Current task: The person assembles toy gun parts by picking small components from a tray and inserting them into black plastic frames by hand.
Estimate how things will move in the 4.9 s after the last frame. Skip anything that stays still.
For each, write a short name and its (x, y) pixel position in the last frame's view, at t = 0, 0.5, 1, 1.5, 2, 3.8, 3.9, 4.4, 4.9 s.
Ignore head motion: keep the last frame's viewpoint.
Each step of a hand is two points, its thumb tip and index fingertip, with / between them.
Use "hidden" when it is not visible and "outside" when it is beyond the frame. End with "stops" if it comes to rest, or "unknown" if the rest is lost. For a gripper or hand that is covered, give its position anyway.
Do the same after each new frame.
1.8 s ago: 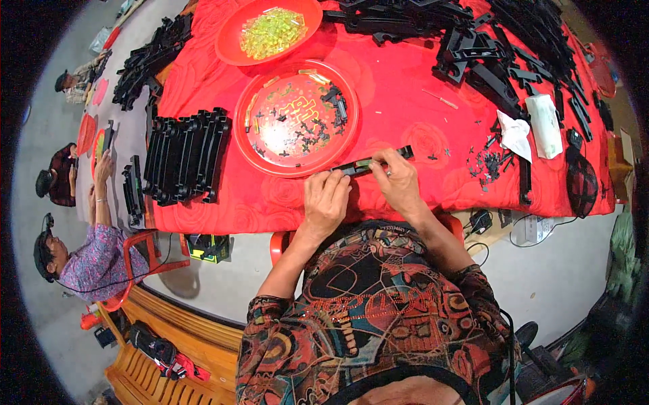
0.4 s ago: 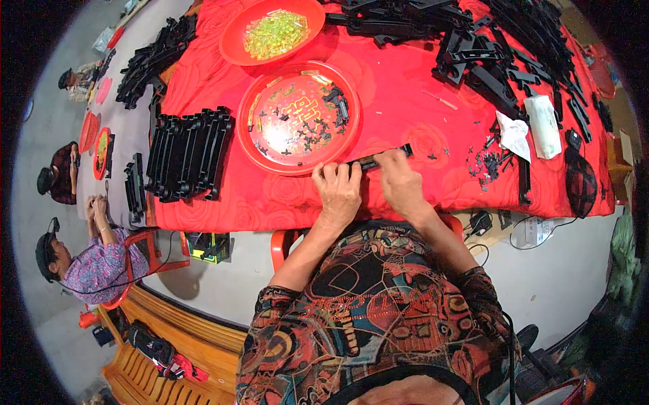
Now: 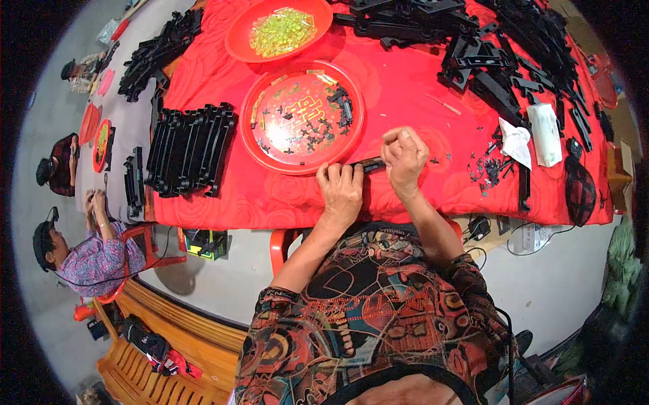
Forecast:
left hand: (358, 178)/(356, 166) (358, 178)/(356, 167) (358, 178)/(357, 169) (357, 177)/(356, 171) (352, 179)/(354, 168) (354, 177)/(357, 166) (354, 177)/(357, 166) (356, 174)/(367, 160) (346, 160)/(343, 152)
right hand: (405, 130)/(387, 139) (381, 132)/(368, 144) (366, 140)/(354, 153) (366, 138)/(356, 152) (405, 128)/(387, 141) (368, 128)/(360, 145) (374, 120)/(364, 137) (344, 109)/(353, 107) (356, 131)/(360, 135)

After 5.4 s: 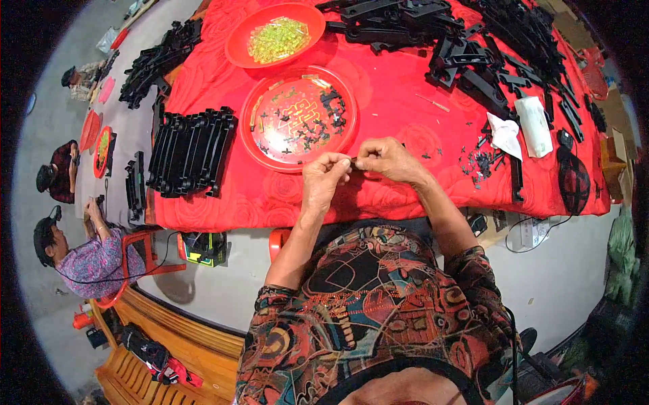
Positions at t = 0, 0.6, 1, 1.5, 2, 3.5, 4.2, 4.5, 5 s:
small black plastic insert: (354, 163) (374, 166) (381, 163) (363, 173) (363, 172) hidden hidden hidden hidden
left hand: (347, 161)/(348, 159) (347, 173)/(344, 167) (346, 175)/(344, 168) (347, 181)/(345, 175) (345, 182)/(348, 174) stops
right hand: (357, 166)/(362, 168) (376, 167)/(378, 169) (393, 162)/(395, 166) (374, 168)/(380, 171) (371, 164)/(380, 169) (374, 164)/(381, 166) (372, 166)/(380, 168) stops

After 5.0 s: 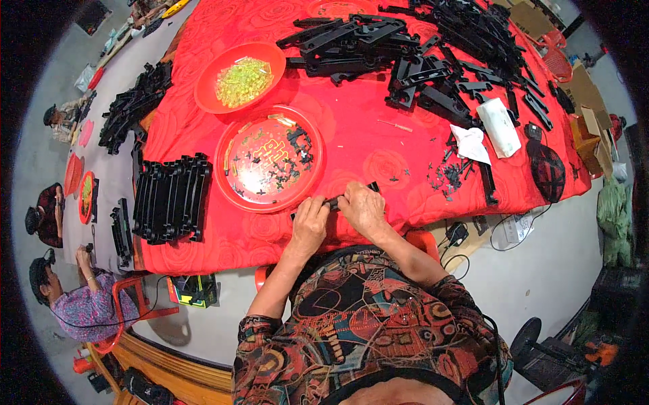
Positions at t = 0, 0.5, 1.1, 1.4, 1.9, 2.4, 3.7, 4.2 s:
left hand: (324, 213)/(326, 205) (327, 211)/(329, 202) (328, 213)/(330, 205) (327, 214)/(331, 205) (326, 216)/(335, 203) stops
right hand: (343, 198)/(352, 196) (345, 196)/(353, 195) (384, 161)/(368, 175) (373, 164)/(356, 177) (367, 162)/(352, 181) (373, 160)/(363, 182) (364, 165)/(355, 186) (365, 156)/(356, 178)

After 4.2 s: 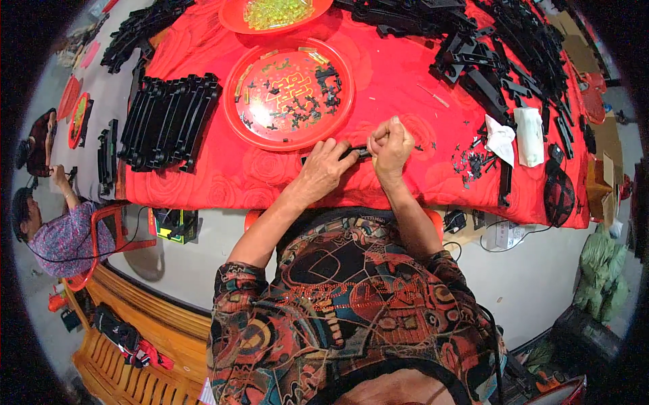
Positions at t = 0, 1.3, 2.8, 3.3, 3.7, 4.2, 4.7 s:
left hand: (343, 164)/(355, 154) (344, 165)/(356, 153) (343, 165)/(354, 155) (346, 166)/(356, 156) (345, 165)/(357, 154) (330, 173)/(326, 162) (358, 184)/(358, 183)
right hand: (399, 116)/(382, 136) (398, 118)/(386, 138) (391, 121)/(379, 141) (364, 125)/(364, 148) (384, 117)/(375, 136) (376, 158)/(380, 132) (381, 166)/(387, 152)

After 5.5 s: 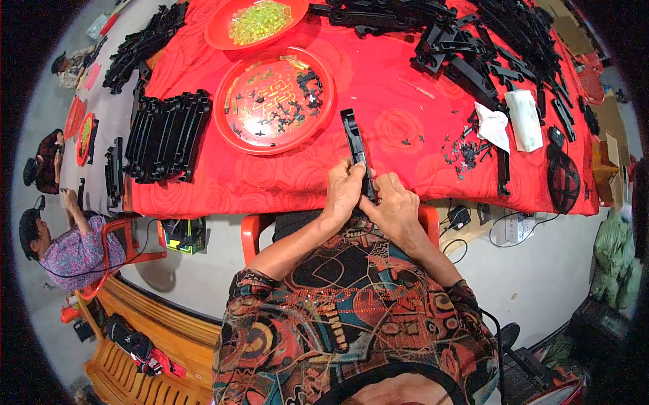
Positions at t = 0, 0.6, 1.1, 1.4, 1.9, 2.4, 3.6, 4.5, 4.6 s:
long black plastic frame: (358, 155) (361, 153) (346, 144) (359, 152) (367, 150) (366, 154) (362, 152) stops
left hand: (361, 161)/(366, 164) (364, 161)/(365, 164) (348, 149)/(319, 132) (355, 168)/(349, 150) (349, 161)/(355, 152) (349, 162)/(351, 153) (344, 162)/(349, 151) (337, 165)/(347, 154) (337, 165)/(349, 153)
right hand: (362, 196)/(377, 188) (359, 198)/(373, 182) (368, 176)/(377, 166) (390, 164)/(391, 150) (391, 158)/(392, 153) (382, 158)/(381, 154) (375, 148)/(378, 153) stops

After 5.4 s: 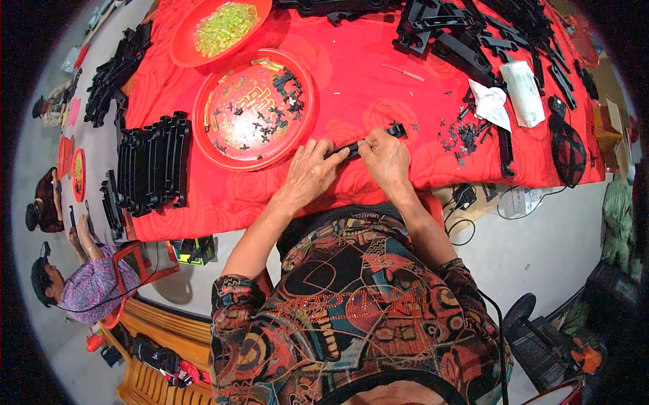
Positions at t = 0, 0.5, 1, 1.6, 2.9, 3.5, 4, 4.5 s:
right hand: (362, 142)/(371, 144) (365, 140)/(374, 143) (367, 143)/(374, 145) (366, 144)/(372, 146) (367, 124)/(352, 118) (360, 129)/(346, 128) (366, 125)/(353, 126) (364, 126)/(351, 127)

